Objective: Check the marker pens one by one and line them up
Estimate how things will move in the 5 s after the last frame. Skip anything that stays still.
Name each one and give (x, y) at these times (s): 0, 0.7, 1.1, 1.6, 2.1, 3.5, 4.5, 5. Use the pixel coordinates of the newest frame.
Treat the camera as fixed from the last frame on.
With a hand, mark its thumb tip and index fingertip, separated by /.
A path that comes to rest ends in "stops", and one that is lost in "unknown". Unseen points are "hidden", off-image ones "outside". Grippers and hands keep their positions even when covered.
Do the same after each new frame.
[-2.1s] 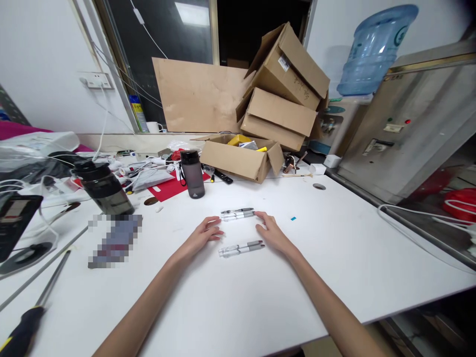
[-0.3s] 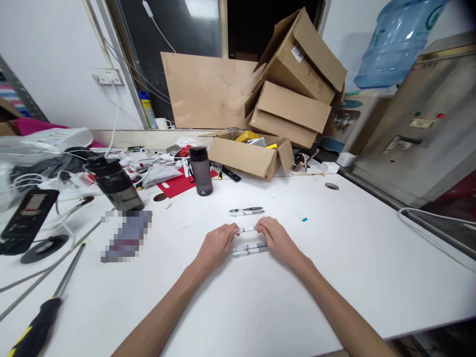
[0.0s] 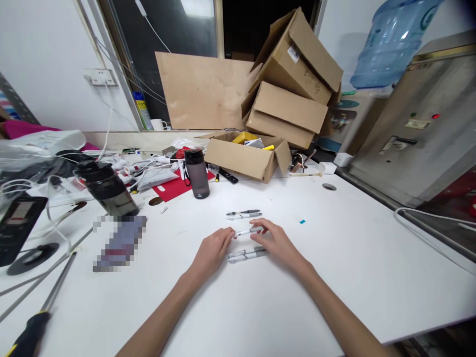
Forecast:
white pen with grey grip: (244, 233) (245, 235) (246, 235) (241, 234) (238, 230) (233, 225) (236, 231) (236, 231)
left hand: (233, 235)/(234, 246) (234, 235)/(233, 247) (235, 235)/(233, 249) (234, 232)/(231, 249) (229, 230)/(227, 245) (225, 227)/(225, 241) (228, 231)/(226, 246) (228, 231)/(226, 246)
right hand: (254, 235)/(251, 231) (257, 231)/(254, 233) (258, 228)/(257, 233) (262, 224)/(259, 222) (271, 214)/(270, 212) (272, 216)/(270, 228) (273, 216)/(269, 214) (273, 214)/(270, 219)

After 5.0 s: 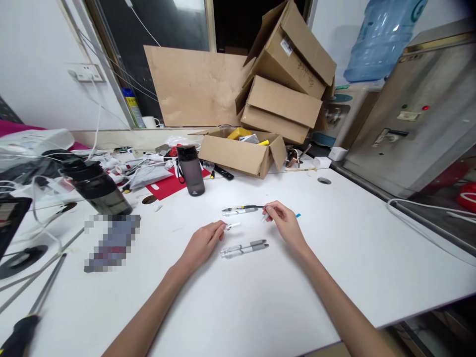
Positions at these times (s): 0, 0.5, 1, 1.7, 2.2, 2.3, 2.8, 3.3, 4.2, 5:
right hand: (268, 207)/(265, 212) (272, 202)/(269, 215) (274, 201)/(270, 216) (269, 205)/(267, 215) (266, 208)/(263, 210) (266, 208)/(263, 209) (266, 210)/(262, 209) (267, 211)/(263, 210) (267, 211)/(263, 210) (255, 218)/(252, 223)

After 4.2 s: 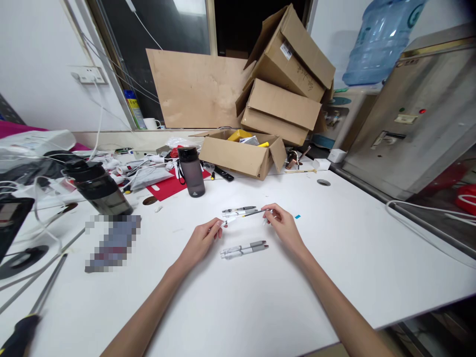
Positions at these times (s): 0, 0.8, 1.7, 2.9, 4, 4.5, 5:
white pen with grey grip: (231, 219) (235, 225) (233, 221) (235, 223) (238, 227) stops
right hand: (267, 212)/(262, 211) (255, 219)/(252, 224) (268, 206)/(269, 210) (259, 214)/(258, 215) (255, 220)/(251, 221) stops

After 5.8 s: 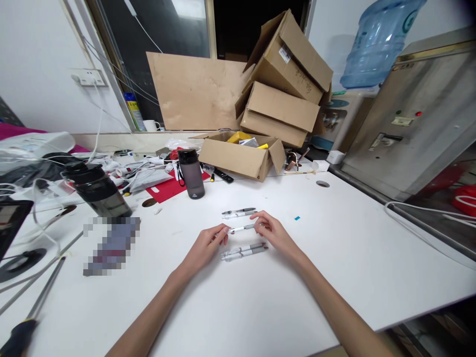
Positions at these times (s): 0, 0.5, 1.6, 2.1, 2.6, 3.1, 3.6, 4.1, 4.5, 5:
white pen with grey grip: (239, 228) (238, 229) (239, 229) (240, 231) (237, 227) (224, 231) (231, 247) (257, 232) (271, 225) (272, 223)
left hand: (228, 228)/(226, 245) (229, 228)/(226, 245) (229, 228)/(223, 245) (230, 230)/(226, 245) (232, 231)/(237, 227) (221, 218)/(227, 224) (242, 238)/(242, 249) (233, 231)/(239, 239) (228, 232)/(234, 239) (227, 235)/(232, 241)
right hand: (256, 226)/(251, 221) (255, 225)/(250, 222) (254, 225)/(250, 223) (254, 224)/(249, 227) (256, 219)/(251, 224) (247, 233)/(240, 236) (246, 230)/(241, 229) (267, 207)/(263, 215) (284, 201)/(282, 210) (287, 202)/(289, 210)

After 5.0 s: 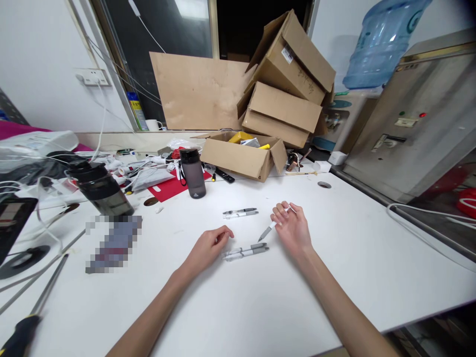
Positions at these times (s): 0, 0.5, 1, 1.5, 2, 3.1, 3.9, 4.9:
white pen with grey grip: (274, 223) (276, 222) (276, 221) (277, 220) (247, 216) (241, 220) (239, 238) (241, 245)
left hand: (229, 235)/(234, 241) (229, 236)/(233, 242) (229, 237)/(233, 243) (229, 237)/(233, 244) (233, 233)/(237, 234) (224, 221)/(223, 228) (228, 238)/(228, 242) (227, 243)/(229, 247)
right hand: (288, 203)/(291, 211) (290, 203)/(293, 211) (293, 204)/(295, 211) (298, 202)/(296, 211) (261, 216)/(257, 215) (261, 217)/(258, 219) (257, 233)/(254, 236) (256, 237)/(253, 240)

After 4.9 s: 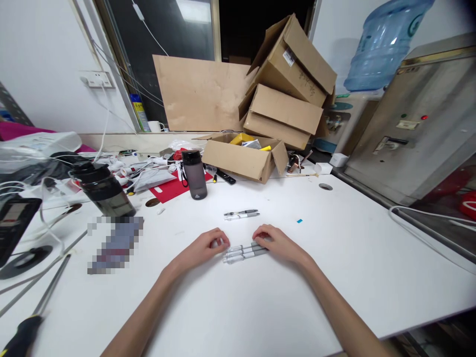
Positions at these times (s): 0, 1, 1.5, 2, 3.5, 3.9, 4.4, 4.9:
white pen with grey grip: (242, 215) (242, 215) (244, 219) (244, 222) (242, 233) stops
left hand: (229, 244)/(230, 248) (219, 222)/(223, 218) (218, 220)/(223, 217) (224, 224)/(224, 219) (229, 234)/(227, 246) stops
right hand: (258, 239)/(254, 241) (262, 223)/(258, 213) (265, 218)/(264, 213) (257, 225)/(254, 224) (253, 230)/(249, 236) (251, 232)/(249, 236) (252, 233)/(248, 231) (255, 228)/(250, 230)

